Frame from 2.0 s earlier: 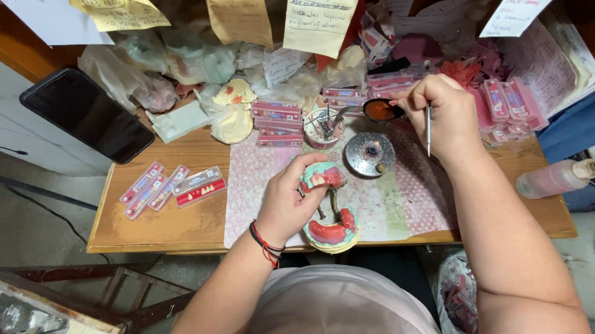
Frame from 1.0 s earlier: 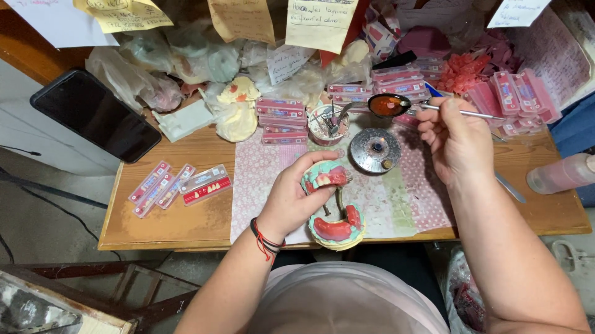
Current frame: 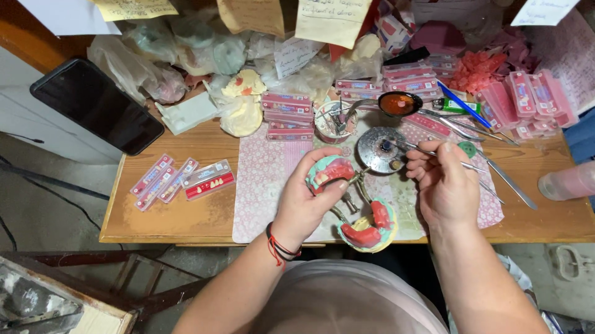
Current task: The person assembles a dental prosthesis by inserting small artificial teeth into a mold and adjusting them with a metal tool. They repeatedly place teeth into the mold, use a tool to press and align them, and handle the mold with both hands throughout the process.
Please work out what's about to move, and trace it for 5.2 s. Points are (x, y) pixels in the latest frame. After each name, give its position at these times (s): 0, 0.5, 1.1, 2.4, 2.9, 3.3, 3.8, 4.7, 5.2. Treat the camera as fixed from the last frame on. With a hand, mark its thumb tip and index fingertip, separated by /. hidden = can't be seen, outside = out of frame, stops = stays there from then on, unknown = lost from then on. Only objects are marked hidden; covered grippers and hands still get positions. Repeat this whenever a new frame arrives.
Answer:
dental casts on a metal articulator: (353, 200) (352, 202) (354, 204) (352, 203) (354, 200) (331, 196) (327, 194) (333, 181) (333, 181)
metal wax spatula: (437, 156) (435, 157) (452, 122) (366, 213) (407, 215) (465, 130) (452, 151) (434, 179) (434, 179)
left hand: (346, 186)/(337, 151) (346, 189)/(338, 158) (344, 190)/(334, 158) (342, 188)/(331, 158) (341, 185)/(333, 155) (327, 180)/(337, 150) (332, 186)/(338, 150) (194, 197)/(200, 186) (201, 182)/(205, 191)
right hand: (446, 146)/(424, 143) (441, 152)/(423, 147) (455, 113)/(446, 117) (368, 222)/(358, 207) (396, 208)/(380, 198) (463, 126)/(451, 122) (453, 171)/(452, 160) (258, 267)/(223, 243) (230, 220)/(217, 189)

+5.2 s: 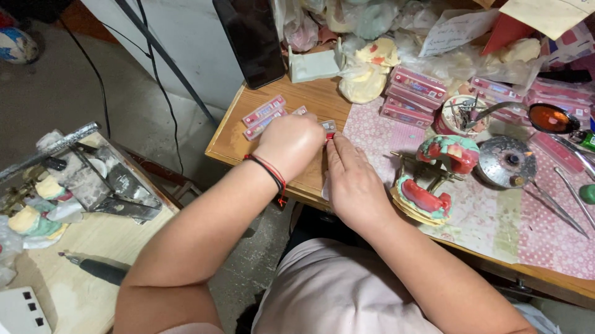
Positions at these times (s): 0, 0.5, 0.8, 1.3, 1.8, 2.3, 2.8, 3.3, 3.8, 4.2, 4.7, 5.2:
dark rotary grinder handpiece: (98, 269) (98, 269) (98, 269) (98, 269) (98, 269) (96, 278) (174, 307) (199, 302) (192, 298) (200, 293) (192, 291) (201, 297)
small artificial tooth: hidden hidden hidden (271, 271) outside outside outside (163, 332) outside (166, 322) (155, 328) outside
clear tooth case with red strip: (325, 130) (329, 129) (328, 133) (310, 145) stops
left hand: (311, 131)/(310, 141) (321, 139)/(320, 144) (323, 139)/(319, 145) (263, 281)/(265, 278) outside outside (71, 331)/(81, 326) outside outside (159, 325)/(156, 326) (156, 325)/(151, 325) (155, 331)/(150, 331)
right hand: (329, 175)/(328, 142) (334, 169)/(333, 141) (331, 177)/(334, 143) (277, 266)/(278, 280) outside (95, 307)/(96, 281) (144, 329)/(149, 330) (168, 329)/(177, 327) (171, 325)/(165, 312) (169, 312)/(178, 317) (166, 315)/(182, 306) outside/(198, 307)

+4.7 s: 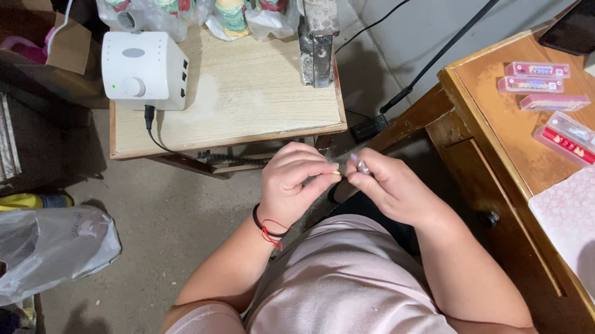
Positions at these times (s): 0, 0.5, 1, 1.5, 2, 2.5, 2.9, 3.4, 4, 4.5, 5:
dark rotary grinder handpiece: (364, 169) (360, 180) stops
left hand: (338, 170)/(337, 167) (340, 175)/(339, 172) (339, 176)/(338, 176) stops
right hand: (347, 170)/(355, 174) (332, 187)/(354, 185) (333, 188)/(350, 185) (334, 185)/(353, 183) (334, 185)/(354, 183) (331, 187)/(354, 183) (332, 182)/(350, 187) (331, 181)/(349, 191) (333, 184)/(350, 186) (334, 184)/(350, 185) (332, 185)/(354, 182)

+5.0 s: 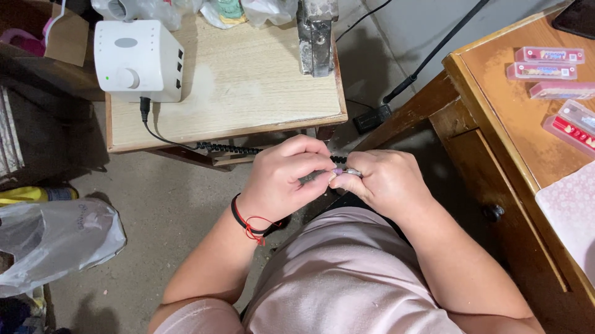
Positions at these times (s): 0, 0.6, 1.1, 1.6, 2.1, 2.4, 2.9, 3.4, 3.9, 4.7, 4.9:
dark rotary grinder handpiece: (357, 173) (356, 174) (360, 173) (373, 167) (366, 182) (366, 184) (359, 162) (279, 123) (229, 81) outside outside
small artificial tooth: (333, 172) (335, 173) (336, 172) (339, 165) (337, 165) (339, 167) hidden hidden hidden outside outside
left hand: (331, 167)/(333, 170) (332, 170)/(334, 173) (332, 166)/(336, 169) (335, 163)/(331, 165) (339, 173)/(339, 167) (340, 175)/(340, 170) (224, 106)/(224, 110) (174, 109)/(179, 108) (200, 110)/(197, 112) outside outside
right hand: (331, 179)/(354, 175) (331, 179)/(349, 180) (333, 172)/(348, 181) (340, 167)/(338, 167) (340, 171)/(339, 175) (340, 174)/(340, 176) (335, 161)/(353, 166) (269, 106)/(268, 93) (236, 93)/(229, 85) outside outside

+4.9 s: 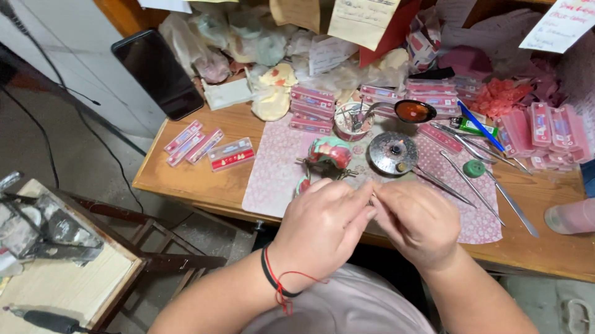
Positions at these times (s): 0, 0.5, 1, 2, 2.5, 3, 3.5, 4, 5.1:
dental casts on a metal articulator: (326, 162) (320, 187) (326, 206) (331, 210) stops
small artificial tooth: (373, 192) (371, 186) (325, 189) (323, 197) (320, 194) stops
left hand: (370, 207)/(380, 189) (330, 180)/(339, 125) (335, 195)/(336, 157) (323, 192)/(331, 162) (321, 192)/(330, 161) (322, 198)/(331, 161) (322, 188)/(328, 163) stops
right hand: (367, 199)/(372, 192) (377, 189)/(375, 186) (325, 193)/(325, 193) (322, 209)/(324, 200) (322, 202)/(320, 195) (325, 195)/(323, 203) (324, 210)/(319, 201) (321, 211)/(317, 199) (323, 208)/(314, 198)

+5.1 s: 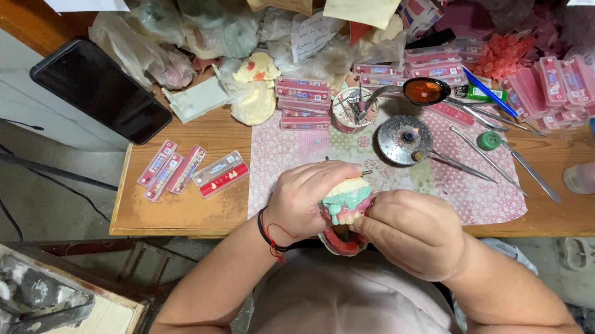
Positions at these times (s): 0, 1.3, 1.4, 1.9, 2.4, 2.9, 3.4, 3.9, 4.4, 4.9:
dental casts on a metal articulator: (347, 212) (346, 209) (346, 208) (342, 188) (361, 179) (357, 180) stops
metal wax spatula: (463, 167) (463, 167) (463, 167) (457, 165) (490, 155) (477, 150) (470, 141) (483, 113) (417, 165) (417, 181)
small artificial tooth: (356, 217) (358, 213) (355, 210) (335, 162) (346, 153) (339, 165) (342, 168) stops
left hand: (355, 206)/(356, 172) (360, 215)/(354, 168) (362, 210)/(356, 165) (349, 171)/(333, 143) (367, 166)/(345, 127) (353, 175)/(338, 138) (353, 175)/(343, 134) (348, 177)/(346, 141) stops
right hand: (366, 230)/(352, 220) (360, 217)/(358, 222) (364, 216)/(365, 212) (469, 172)/(463, 177) (476, 146)/(465, 134) (478, 146)/(462, 139) (483, 143)/(472, 139) (495, 108)/(482, 107) (441, 162)/(423, 160) (436, 193)/(423, 180)

